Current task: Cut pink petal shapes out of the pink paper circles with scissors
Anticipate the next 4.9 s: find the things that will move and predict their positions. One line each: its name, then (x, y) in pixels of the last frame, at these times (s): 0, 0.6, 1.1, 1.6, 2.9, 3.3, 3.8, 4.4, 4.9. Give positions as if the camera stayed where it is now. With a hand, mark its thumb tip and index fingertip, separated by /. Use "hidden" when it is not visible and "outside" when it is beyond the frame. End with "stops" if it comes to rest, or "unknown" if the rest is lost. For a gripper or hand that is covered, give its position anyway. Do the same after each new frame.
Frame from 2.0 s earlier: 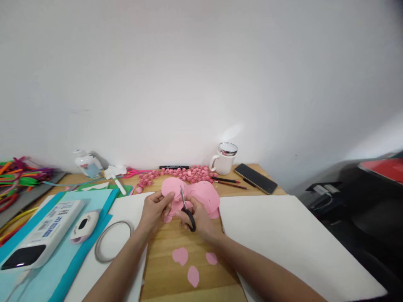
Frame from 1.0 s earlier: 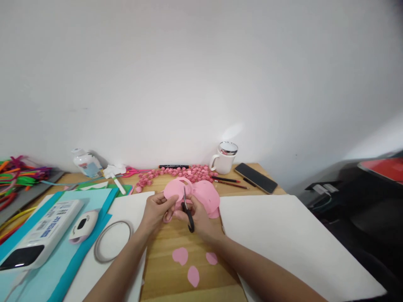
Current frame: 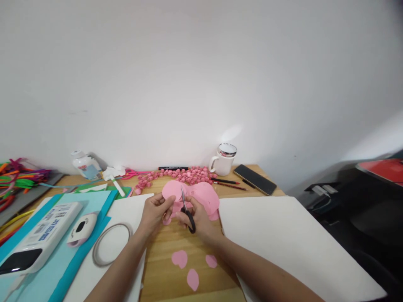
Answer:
left hand: (177, 198)/(170, 209) (175, 195)/(169, 207) (179, 199)/(169, 211) (176, 196)/(167, 207) (180, 201)/(172, 209) (180, 199)/(174, 209) (179, 197)/(175, 204) stops

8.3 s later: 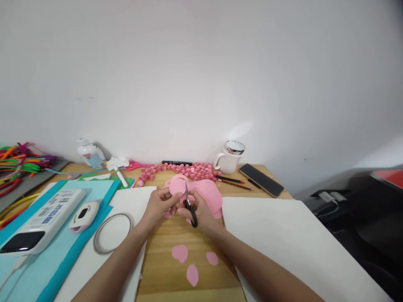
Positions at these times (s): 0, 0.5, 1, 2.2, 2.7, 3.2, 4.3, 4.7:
left hand: (183, 194)/(177, 205) (181, 190)/(175, 202) (176, 186)/(173, 198) (181, 193)/(171, 208) (180, 189)/(174, 204) (182, 193)/(173, 210) (173, 185)/(172, 194) (180, 191)/(172, 206)

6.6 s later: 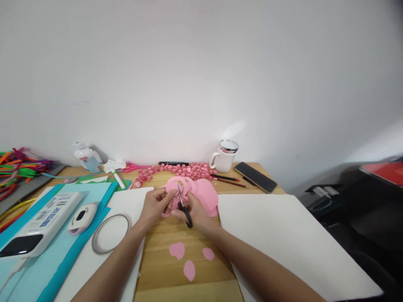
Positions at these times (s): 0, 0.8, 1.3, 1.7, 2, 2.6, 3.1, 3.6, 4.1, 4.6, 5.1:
black-handled scissors: (183, 207) (183, 207) (184, 207) (183, 206) (183, 207) (183, 206) (191, 198) (200, 191) (197, 197) stops
pink paper circle with spiral cut: (179, 186) (179, 186) (179, 187) (179, 187) (178, 188) (179, 196) (188, 215) (190, 205) stops
pink paper petal: hidden hidden hidden hidden hidden (172, 192) (168, 204) (181, 222) (195, 239) stops
left hand: (177, 191)/(169, 205) (172, 187)/(167, 200) (177, 192)/(168, 207) (175, 190)/(168, 203) (172, 187)/(167, 200) (173, 189)/(166, 203) (176, 195)/(171, 203) (184, 212)/(184, 212) (172, 204)/(171, 199) (168, 208)/(172, 202) (169, 202)/(169, 206)
right hand: (169, 215)/(181, 202) (170, 214)/(176, 203) (169, 218)/(179, 204) (170, 215)/(179, 204) (170, 214)/(176, 204) (170, 212)/(177, 211) (179, 196)/(183, 198) (192, 190)/(197, 185) (188, 192)/(193, 187) stops

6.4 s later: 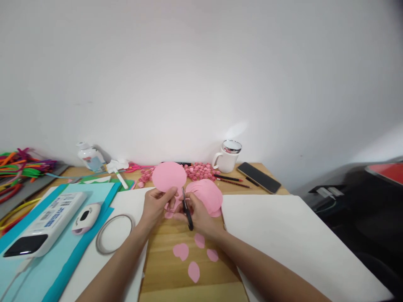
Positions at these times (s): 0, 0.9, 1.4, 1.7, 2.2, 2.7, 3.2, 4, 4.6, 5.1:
black-handled scissors: (186, 209) (188, 206) (188, 205) (190, 205) (190, 205) (189, 205) (190, 204) stops
pink paper circle: (169, 177) (173, 183) (172, 183) (174, 185) (175, 184) (174, 183) (176, 185) (176, 182) (178, 183) (179, 180)
left hand: (176, 189)/(174, 200) (181, 193)/(175, 207) (182, 192)/(177, 205) (184, 196)/(178, 199) (184, 195)/(178, 205) (182, 193)/(179, 206) (183, 195)/(177, 208) (182, 192)/(176, 207) (183, 194)/(172, 207) (180, 191)/(176, 202)
right hand: (172, 218)/(180, 203) (174, 213)/(181, 205) (175, 211)/(182, 208) (175, 211)/(184, 202) (177, 209)/(184, 202) (177, 210)/(185, 204) (177, 208)/(184, 200) (178, 207)/(185, 202) stops

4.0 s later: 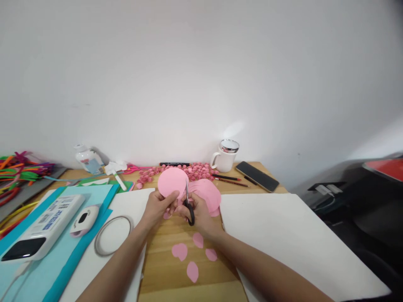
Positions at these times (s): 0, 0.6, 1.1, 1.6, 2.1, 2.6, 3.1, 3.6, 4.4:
left hand: (179, 193)/(174, 208) (181, 195)/(170, 208) (178, 191)/(174, 202) (180, 195)/(169, 208) (179, 194)/(169, 207) (178, 191)/(170, 205) (179, 193)/(168, 207) (177, 193)/(166, 205) (179, 194)/(166, 208)

